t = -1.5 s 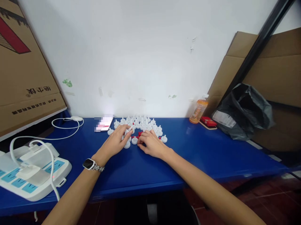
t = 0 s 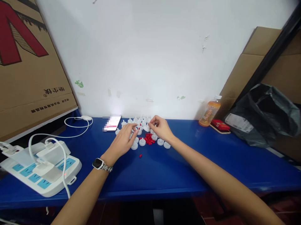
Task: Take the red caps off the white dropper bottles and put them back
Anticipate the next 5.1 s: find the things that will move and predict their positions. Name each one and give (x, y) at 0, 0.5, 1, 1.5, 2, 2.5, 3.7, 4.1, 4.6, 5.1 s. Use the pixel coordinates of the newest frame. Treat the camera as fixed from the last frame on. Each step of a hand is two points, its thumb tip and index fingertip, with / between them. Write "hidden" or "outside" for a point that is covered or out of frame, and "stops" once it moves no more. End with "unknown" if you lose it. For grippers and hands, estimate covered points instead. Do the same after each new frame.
white dropper nozzle: (147, 128) (139, 131) (138, 132) hidden hidden hidden hidden hidden hidden hidden
white dropper nozzle: hidden hidden hidden (140, 134) (139, 134) (140, 132) (142, 129) (138, 114) (137, 119) (138, 117)
small red cap: (141, 156) (141, 156) (141, 156) (141, 156) (151, 154) (149, 127) (145, 122) (138, 110) (138, 114) (139, 114)
left hand: (139, 132)/(139, 126) (135, 130)/(136, 133) (136, 131)/(136, 134) (144, 141)/(143, 134) (142, 137)/(142, 130) (143, 136)/(142, 129) (143, 134)/(139, 118) (138, 133)/(135, 122) (137, 133)/(135, 124) (138, 131)/(138, 123)
right hand: (148, 125)/(151, 125) (145, 127)/(143, 127) (141, 131)/(142, 129) (144, 133)/(144, 137) (150, 155)/(151, 154) (148, 127)/(147, 127) (145, 123)/(145, 121) (140, 109)/(138, 109) (139, 114)/(139, 114) (144, 114)/(144, 115)

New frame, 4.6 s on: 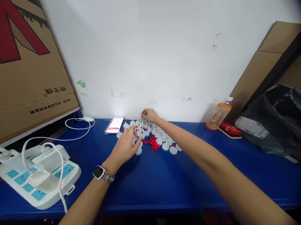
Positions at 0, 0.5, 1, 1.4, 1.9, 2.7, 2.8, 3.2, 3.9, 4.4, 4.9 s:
white dropper nozzle: hidden (140, 133) (144, 135) (145, 135) (149, 139) (150, 138) (150, 139) (148, 118) (146, 122) (145, 122) (148, 122)
small red cap: hidden hidden hidden hidden (155, 135) (154, 133) (153, 133) (149, 114) (147, 119) stops
left hand: (141, 137)/(140, 127) (143, 135)/(143, 127) (146, 138)/(145, 132) (147, 139)/(146, 133) (152, 143)/(152, 138) (153, 143)/(152, 137) (153, 142)/(152, 137) (143, 136)/(143, 128) (142, 136)/(143, 134) (143, 137)/(143, 134) (149, 139)/(150, 131)
right hand: (143, 116)/(142, 116) (149, 116)/(148, 117) (154, 149)/(153, 147) (153, 149)/(155, 149) (155, 133)/(155, 135) (154, 132)/(156, 136) (153, 131)/(154, 136) (150, 114)/(150, 115) (145, 121)/(147, 121) (145, 121)/(147, 122) (150, 131)/(148, 133)

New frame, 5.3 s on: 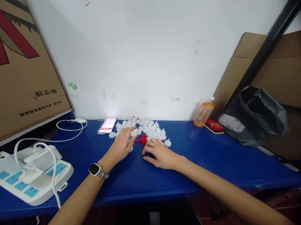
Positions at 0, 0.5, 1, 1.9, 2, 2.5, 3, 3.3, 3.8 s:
white dropper nozzle: (135, 133) (136, 132) (136, 132) (138, 122) (137, 122) (136, 124) (133, 121) (136, 123) hidden
white dropper nozzle: hidden hidden hidden hidden hidden hidden hidden (135, 132) (144, 174)
small red cap: (143, 156) (140, 129) (138, 129) hidden hidden hidden hidden (136, 118) hidden
left hand: (136, 136)/(137, 128) (136, 136)/(136, 125) (138, 138)/(138, 126) (130, 134)/(130, 132) (129, 134)/(130, 133) (129, 134)/(129, 136) (127, 133)/(127, 133) (134, 135)/(132, 125) (140, 142)/(141, 140)
right hand: (145, 159)/(143, 157) (141, 128)/(142, 130) (139, 129)/(142, 131) (139, 120)/(138, 119) (138, 122)/(137, 121) (136, 121)/(137, 122) (134, 118)/(134, 118) (138, 126)/(139, 130) (152, 149)/(151, 147)

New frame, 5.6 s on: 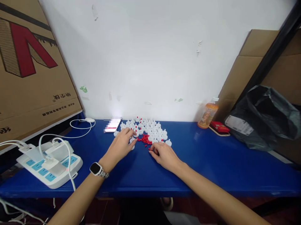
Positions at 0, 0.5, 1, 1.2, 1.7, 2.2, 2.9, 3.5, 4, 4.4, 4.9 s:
white dropper nozzle: hidden (133, 140) (137, 144) (138, 146) (137, 148) (136, 149) (142, 121) (136, 124) (136, 125) hidden hidden
white dropper nozzle: hidden hidden hidden hidden hidden hidden hidden hidden hidden (134, 137) (138, 145)
left hand: (137, 140)/(136, 138) (134, 143)/(131, 140) (136, 143)/(138, 143) (139, 145)/(142, 145) (143, 149)/(143, 143) (142, 152)/(144, 143) (139, 146)/(138, 135) (137, 145)/(137, 145) (135, 142)/(135, 143) (138, 143)/(137, 131) (140, 149)/(142, 142)
right hand: (152, 151)/(152, 152) (149, 150)/(149, 148) (149, 150)/(149, 149) (150, 151)/(149, 152) (141, 144)/(142, 145) (138, 143)/(140, 145) (141, 117)/(141, 119) (136, 120)/(135, 120) (135, 124)/(138, 124) (137, 131)/(140, 134) (147, 149)/(148, 149)

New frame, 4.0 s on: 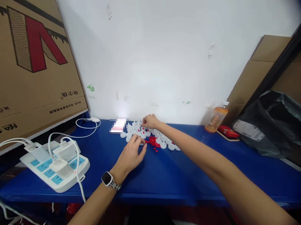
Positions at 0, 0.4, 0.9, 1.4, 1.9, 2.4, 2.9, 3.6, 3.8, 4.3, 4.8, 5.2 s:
white dropper nozzle: hidden (146, 138) (149, 147) (149, 148) (149, 147) (143, 124) (142, 128) hidden hidden hidden hidden hidden
white dropper nozzle: hidden hidden hidden hidden hidden (132, 144) (134, 148) (142, 144) (143, 143) (152, 147) (152, 147) (144, 118)
left hand: (145, 144)/(146, 145) (149, 145)/(148, 133) (151, 151)/(152, 144) (151, 151)/(153, 146) (151, 151)/(153, 144) (138, 140)/(135, 138) (140, 149)/(135, 147) (146, 148)/(147, 149) (148, 149)/(145, 154) (154, 149)/(153, 148) (155, 150)/(154, 135) (142, 140)/(142, 136)
right hand: (141, 125)/(144, 125) (149, 132)/(150, 136) (157, 151)/(158, 152) (154, 145)/(154, 146) (152, 142)/(153, 144) (145, 120)/(145, 121) (142, 125)/(142, 125) (156, 149)/(155, 149) (155, 149)/(155, 151) (158, 140)/(157, 142) (152, 141)/(156, 145) (145, 115)/(144, 116)

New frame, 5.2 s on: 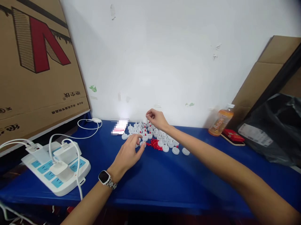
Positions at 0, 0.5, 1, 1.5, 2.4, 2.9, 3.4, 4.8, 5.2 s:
white dropper nozzle: (146, 120) (140, 121) (142, 124) hidden hidden hidden hidden hidden hidden
white dropper nozzle: hidden hidden hidden (143, 144) (150, 149) (150, 148) (149, 147) (145, 131) hidden
white dropper nozzle: hidden hidden hidden hidden hidden hidden hidden (138, 148) (148, 153)
left hand: (145, 144)/(144, 139) (140, 145)/(139, 149) (140, 144)/(139, 149) (145, 144)/(142, 135) (152, 152)/(153, 149) (151, 151)/(154, 144) (150, 151)/(153, 142) (140, 146)/(140, 145) (151, 150)/(153, 151)
right hand: (147, 117)/(147, 118) (141, 119)/(140, 119) (141, 123)/(142, 122) (149, 127)/(149, 128) (157, 145)/(156, 145) (156, 145)/(155, 144) (152, 144)/(153, 146) (147, 128)/(148, 129) (158, 153)/(158, 151)

